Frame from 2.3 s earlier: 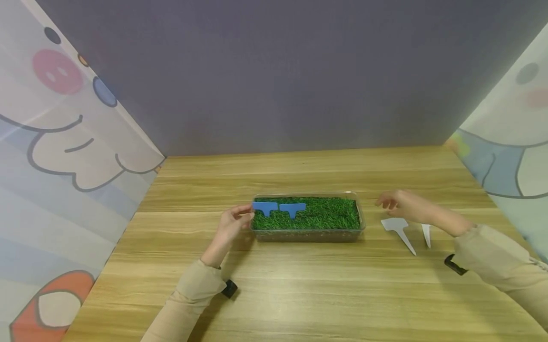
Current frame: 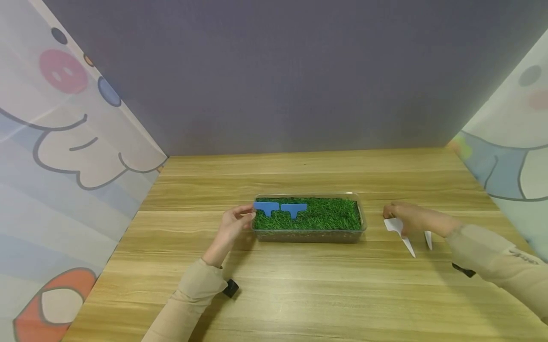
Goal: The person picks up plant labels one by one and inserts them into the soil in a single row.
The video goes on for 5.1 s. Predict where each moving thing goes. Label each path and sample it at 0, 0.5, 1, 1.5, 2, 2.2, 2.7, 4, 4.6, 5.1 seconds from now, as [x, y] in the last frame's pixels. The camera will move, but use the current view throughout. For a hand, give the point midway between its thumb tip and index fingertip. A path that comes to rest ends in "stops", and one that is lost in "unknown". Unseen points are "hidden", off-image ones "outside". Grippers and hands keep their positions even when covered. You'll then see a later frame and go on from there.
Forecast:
white T-shaped plant label: [399, 228] [401, 228] [404, 225] [405, 224] [401, 222] [400, 220] [395, 205] [363, 190] [344, 193] [332, 195]
right hand: [399, 232] [401, 233] [403, 226] [403, 219] [400, 219] [399, 216] [396, 201] [364, 186] [345, 189] [334, 192]

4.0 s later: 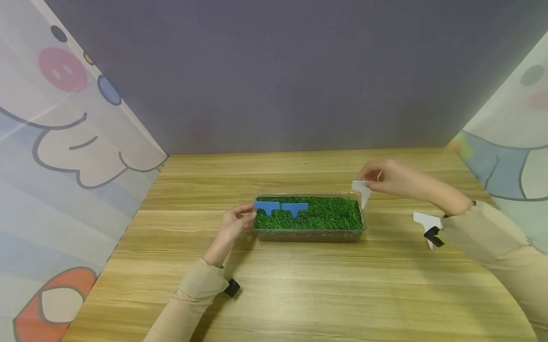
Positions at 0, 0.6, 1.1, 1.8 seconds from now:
white T-shaped plant label: [365, 189] [346, 193] [333, 195] hidden
right hand: [365, 186] [346, 189] [335, 192] unknown

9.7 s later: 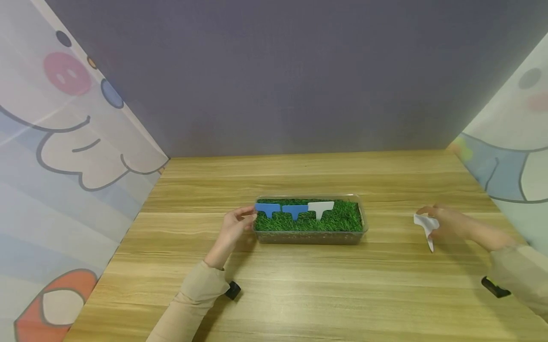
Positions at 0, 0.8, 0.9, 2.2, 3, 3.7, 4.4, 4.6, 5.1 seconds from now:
white T-shaped plant label: [427, 226] [426, 224] [426, 224] [427, 223] [432, 222] [425, 216] [405, 200] [399, 198] [387, 193]
right hand: [430, 230] [428, 229] [428, 229] [430, 227] [437, 216] [433, 211] [416, 195] [410, 193] [397, 188]

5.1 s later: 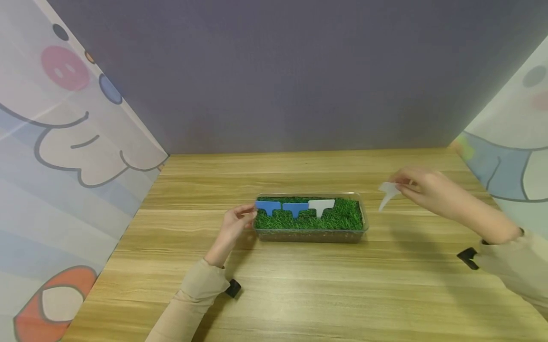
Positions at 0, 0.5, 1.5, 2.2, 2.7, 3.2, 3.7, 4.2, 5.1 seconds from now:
white T-shaped plant label: [390, 192] [372, 192] [353, 201] [350, 204] [349, 205] stops
right hand: [399, 186] [379, 189] [359, 198] [354, 201] [353, 203] [350, 205] stops

